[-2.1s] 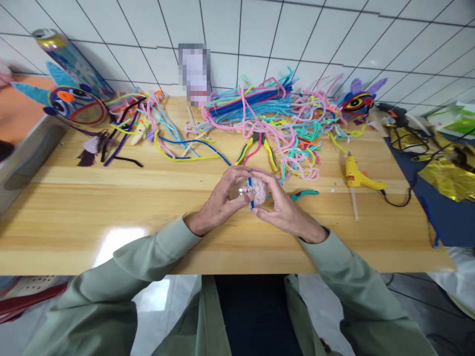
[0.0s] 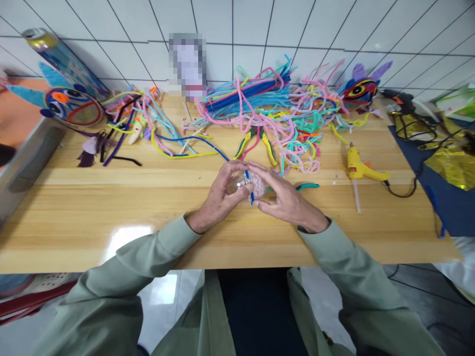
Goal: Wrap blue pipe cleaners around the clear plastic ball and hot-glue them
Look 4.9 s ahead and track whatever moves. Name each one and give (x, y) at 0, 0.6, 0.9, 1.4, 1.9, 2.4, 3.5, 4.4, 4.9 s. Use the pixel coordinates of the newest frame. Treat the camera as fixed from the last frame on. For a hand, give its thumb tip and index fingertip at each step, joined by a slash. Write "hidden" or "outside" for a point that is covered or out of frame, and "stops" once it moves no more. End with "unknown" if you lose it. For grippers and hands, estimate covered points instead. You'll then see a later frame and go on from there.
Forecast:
clear plastic ball with blue band and pink filling: (250, 185) (251, 185) (251, 185) (251, 186) (250, 185) (249, 186) (248, 182) (244, 182) (226, 160)
left hand: (252, 188)/(249, 171) (252, 187)/(250, 171) (250, 189)/(250, 171) (252, 190)/(250, 171) (248, 187)/(248, 170) (251, 187)/(249, 172) (223, 157)/(227, 163) (250, 205)/(241, 164) (210, 156)/(224, 147)
right hand: (254, 201)/(244, 165) (254, 201)/(244, 167) (254, 200)/(244, 166) (254, 201)/(245, 166) (253, 200)/(244, 166) (254, 201)/(245, 166) (251, 197)/(253, 165) (257, 188)/(254, 162) (274, 172)/(267, 166)

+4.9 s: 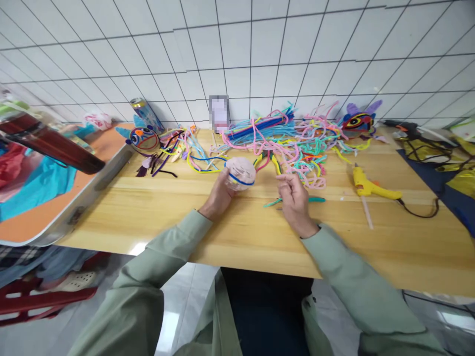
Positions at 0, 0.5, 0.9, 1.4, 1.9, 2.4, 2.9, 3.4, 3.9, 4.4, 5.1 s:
clear plastic ball with blue band and pink filling: (240, 174) (242, 177) (257, 187) stops
left hand: (228, 169)/(239, 165) (247, 185)/(238, 163) (264, 207)/(258, 173) (260, 209)/(258, 177) (243, 183)/(249, 175) (236, 177)/(241, 175) (236, 178)/(241, 177) (240, 177)/(245, 179) (214, 169)/(217, 171) (205, 174)/(208, 177) (190, 144)/(186, 150)
right hand: (278, 184)/(273, 180) (276, 181)/(276, 176) (276, 187)/(269, 182) (277, 195)/(271, 185) (288, 193)/(279, 191) (281, 196)/(274, 194) (279, 197)/(273, 197) (280, 197)/(277, 198) (280, 195)/(278, 196) stops

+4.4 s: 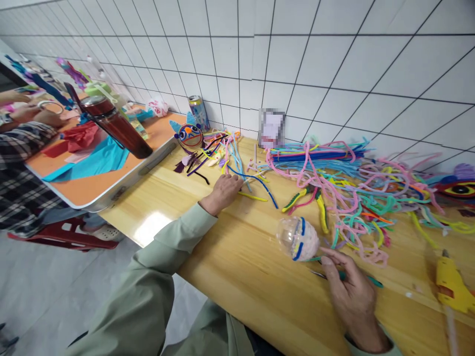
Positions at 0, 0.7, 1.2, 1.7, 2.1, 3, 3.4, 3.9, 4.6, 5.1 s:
short blue pipe cleaner: hidden (238, 170) (248, 162) (318, 240) (325, 277) (339, 282) (332, 270) (323, 232) (313, 231) (310, 231)
left hand: (237, 186)/(240, 190) (235, 159)/(228, 162) (241, 166)/(233, 165) (304, 239)/(292, 234) (324, 291)/(310, 276) (339, 308)/(314, 296) (322, 288)/(311, 282) (301, 249)/(303, 221) (302, 254)/(310, 225) (300, 248)/(308, 229)
right hand: (323, 257)/(319, 251) (325, 254)/(320, 248) (328, 253)/(324, 247) (342, 256)/(330, 241) (347, 281)/(333, 272) (329, 281)/(322, 284) (321, 270)/(319, 278) (318, 229)/(323, 240) (310, 226)/(317, 240) (306, 229)/(316, 242)

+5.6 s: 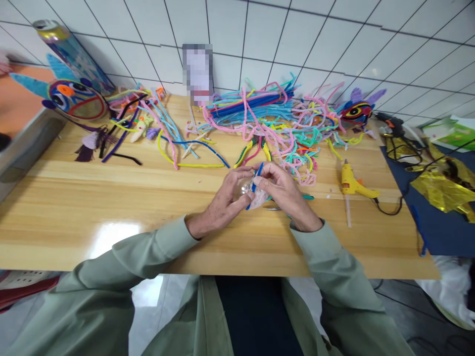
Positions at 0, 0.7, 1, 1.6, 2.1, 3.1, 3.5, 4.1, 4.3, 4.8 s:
short blue pipe cleaner: (257, 178) (256, 179) (257, 179) (255, 179) (257, 181) (269, 183) (271, 181) (269, 182) stops
left hand: (253, 195)/(256, 178) (253, 196)/(256, 178) (254, 196)/(256, 177) (252, 195)/(254, 177) (252, 196)/(255, 178) (261, 208)/(255, 175) (259, 208)/(257, 176) (258, 210)/(262, 177) (258, 209)/(263, 177) (256, 204)/(262, 178)
right hand: (253, 178)/(261, 180) (259, 176)/(256, 168) (257, 183)/(251, 187) (319, 162)/(322, 172) (285, 174)/(282, 175) (275, 165)/(278, 177) (265, 177)/(270, 185) (258, 185)/(271, 191) (258, 185)/(271, 191) (254, 186)/(270, 192)

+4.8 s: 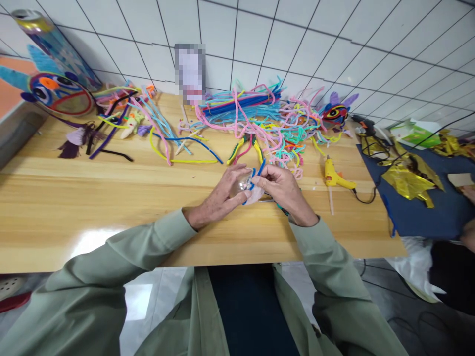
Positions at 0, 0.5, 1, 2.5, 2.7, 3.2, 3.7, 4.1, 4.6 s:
short blue pipe cleaner: (259, 174) (259, 175) (258, 175) (256, 175) (256, 175) (257, 176) (255, 178) (253, 181) (252, 184)
right hand: (247, 177)/(261, 184) (247, 178)/(261, 185) (245, 178)/(258, 186) (244, 175)/(258, 184) (244, 175)/(258, 183) (245, 176)/(259, 184) (250, 173)/(260, 181) (250, 175)/(252, 172) (251, 176)/(250, 169)

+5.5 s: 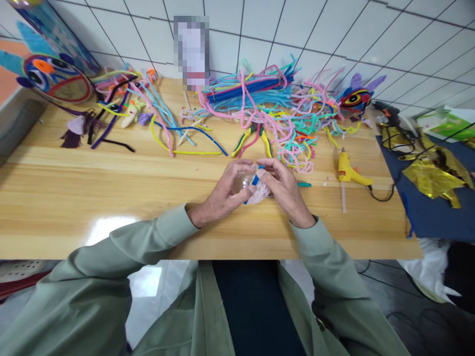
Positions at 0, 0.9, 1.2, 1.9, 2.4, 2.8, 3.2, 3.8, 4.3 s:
clear plastic ball with blue band and pink filling: (253, 186) (250, 186) (250, 188) (250, 187) (252, 185) (250, 183) (250, 183) (251, 177) (251, 176)
short blue pipe cleaner: (256, 179) (257, 181) (257, 181) (257, 181) (257, 179) (255, 176) (255, 175) (252, 167) (261, 172)
left hand: (255, 189)/(256, 173) (257, 197)/(258, 173) (257, 197)/(257, 174) (257, 198)/(258, 175) (258, 194)/(256, 172) (257, 188)/(253, 169) (256, 187)/(253, 168) (252, 175)/(251, 162) (257, 197)/(255, 159)
right hand: (255, 171)/(255, 164) (256, 182)/(254, 166) (256, 181)/(255, 169) (256, 181)/(257, 171) (273, 165)/(267, 175) (277, 165)/(272, 176) (287, 161)/(285, 177) (250, 185)/(249, 163) (262, 173)/(262, 155)

